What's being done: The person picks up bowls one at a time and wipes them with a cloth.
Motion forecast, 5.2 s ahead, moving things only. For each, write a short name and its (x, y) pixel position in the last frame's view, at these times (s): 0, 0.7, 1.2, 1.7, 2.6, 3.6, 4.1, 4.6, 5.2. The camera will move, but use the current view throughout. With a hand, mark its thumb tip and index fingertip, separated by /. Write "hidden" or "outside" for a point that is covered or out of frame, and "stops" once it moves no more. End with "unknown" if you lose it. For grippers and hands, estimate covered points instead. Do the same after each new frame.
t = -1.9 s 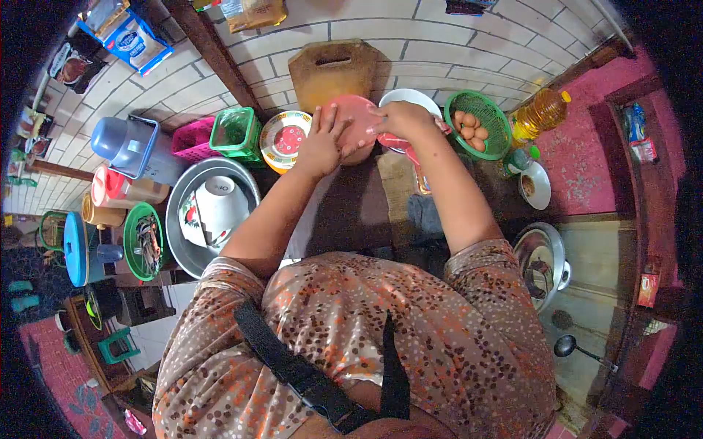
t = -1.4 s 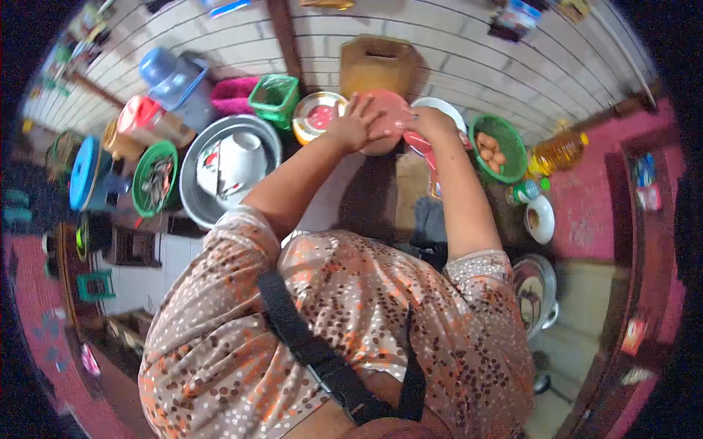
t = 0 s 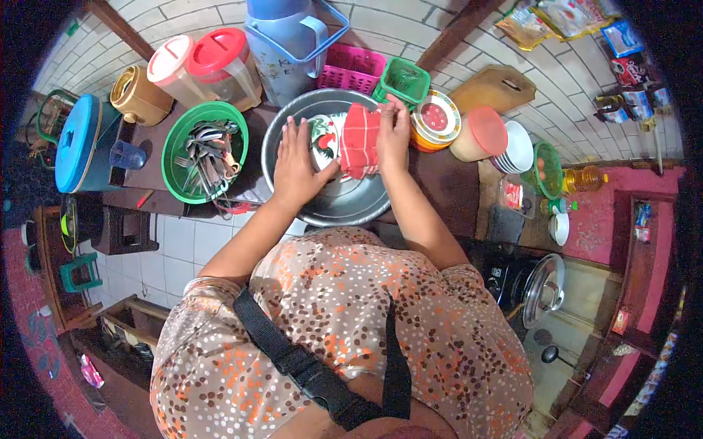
white bowl with rooster pattern: (334, 143) (333, 144) (378, 135) (427, 144) (436, 153) (443, 143) (447, 155) (441, 144) (448, 131)
red checked cloth: (360, 139) (363, 146) (428, 130) (463, 139) (456, 147) (441, 160) (469, 140) (460, 148) (464, 149)
left hand: (334, 163)/(306, 121) (340, 174)/(304, 123) (382, 183)/(367, 112) (443, 162)/(423, 111) (426, 129)/(432, 113) (422, 110)/(442, 109) (436, 112)/(451, 108) (434, 102)/(444, 102) (487, 168)/(469, 96)
right hand: (387, 102)/(383, 98) (356, 135)/(368, 122) (464, 113)/(451, 99) (476, 138)/(485, 107) (453, 147)/(479, 111) (443, 171)/(443, 142) (471, 143)/(477, 111) (470, 153)/(464, 122) (467, 142)/(466, 126)

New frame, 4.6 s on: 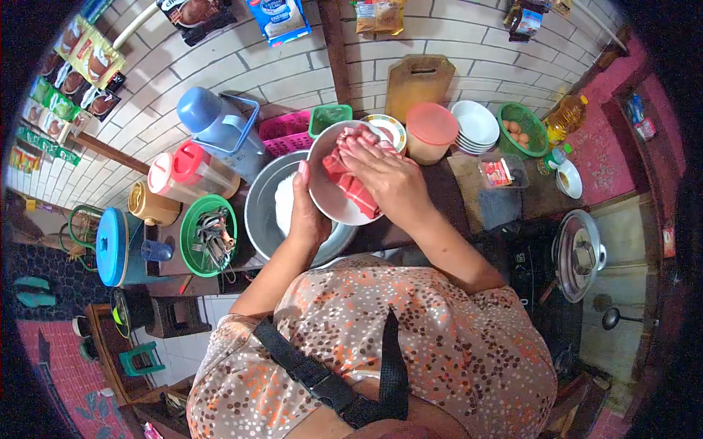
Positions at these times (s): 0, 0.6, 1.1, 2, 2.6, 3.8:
white bowl with rooster pattern: (350, 175) (351, 160) (363, 152) (359, 167) (349, 176) (358, 161)
red checked cloth: (351, 176) (370, 170) (378, 167) (409, 158) (352, 170) (364, 165)
left hand: (298, 160)/(330, 142) (354, 190)/(328, 135) (364, 195)/(350, 146) (329, 162)/(306, 125) (334, 157)/(327, 128) (323, 132)/(317, 106)
right hand: (363, 175)/(346, 152) (368, 163)/(365, 148) (358, 165)/(369, 135) (418, 140)/(386, 131) (349, 222)/(352, 155) (347, 196)/(352, 159)

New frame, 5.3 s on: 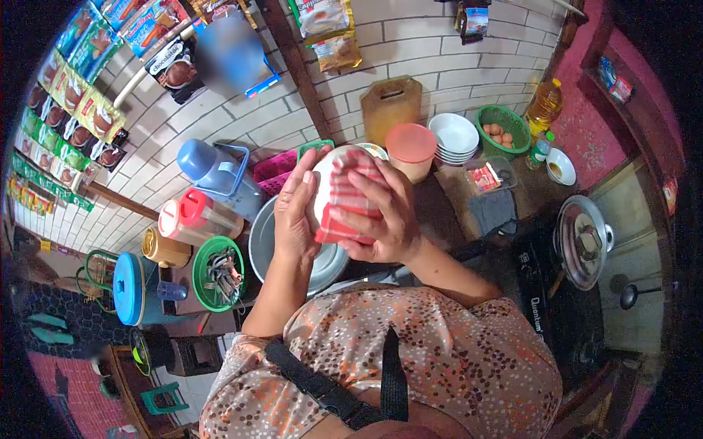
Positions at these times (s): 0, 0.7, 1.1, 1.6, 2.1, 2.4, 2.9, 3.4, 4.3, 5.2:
white bowl with rooster pattern: (343, 191) (333, 186) (342, 198) (347, 190) (372, 184) (366, 183) (320, 179) (353, 171) (401, 130) (427, 121)
red checked cloth: (350, 201) (346, 201) (336, 176) (373, 185) (384, 196) (393, 174) (339, 178) (352, 168) (429, 115) (430, 149)
left hand: (309, 173)/(318, 150) (298, 166)/(307, 145) (315, 175)/(319, 155) (314, 170)/(320, 145) (337, 166)/(335, 144) (331, 163)/(336, 138) (281, 163)/(294, 140) (316, 156)/(320, 136) (356, 116)/(353, 96) (392, 106)/(372, 87)
right hand: (342, 241)/(336, 209) (338, 237)/(331, 213) (333, 197)/(329, 161) (368, 212)/(367, 173) (377, 226)/(370, 201) (387, 201)/(386, 161) (327, 214)/(322, 183) (350, 206)/(339, 177) (436, 129)/(426, 94) (429, 169)/(441, 137)

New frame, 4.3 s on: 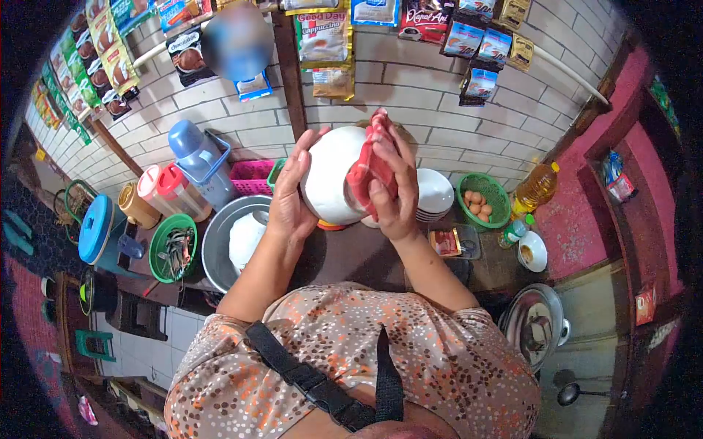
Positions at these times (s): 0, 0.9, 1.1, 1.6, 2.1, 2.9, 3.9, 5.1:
white bowl with rooster pattern: (342, 175) (369, 172) (358, 163) (360, 188) (362, 190) (362, 193) (374, 192) (412, 199)
red checked cloth: (371, 167) (359, 201) (350, 215) (355, 203) (353, 212) (361, 198) (357, 208) (442, 179)
left hand: (304, 151)/(314, 130) (338, 150)/(337, 126) (330, 156)/(328, 117) (336, 174)/(342, 138) (331, 171)/(333, 138) (334, 177)/(335, 143) (346, 179)/(349, 142) (391, 178)/(393, 143)
right hand: (373, 182)/(377, 146) (356, 219)/(368, 191) (345, 236)/(346, 203) (362, 215)/(356, 197) (358, 214)/(353, 203) (356, 200)/(352, 185) (354, 198)/(358, 165) (429, 192)/(455, 161)

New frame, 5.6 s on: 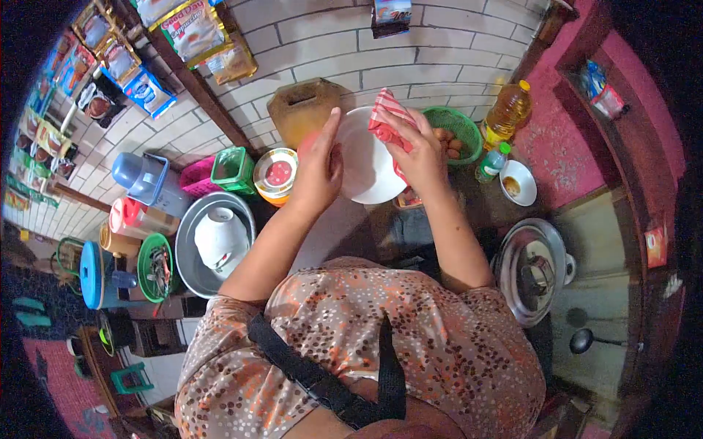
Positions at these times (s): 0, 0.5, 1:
white bowl with rooster pattern: (370, 156) (383, 148) (384, 137)
left hand: (338, 156)/(337, 113) (360, 151)/(361, 127) (361, 141)/(367, 120)
right hand: (385, 145)/(382, 109) (401, 138)/(394, 111) (400, 129)/(396, 107)

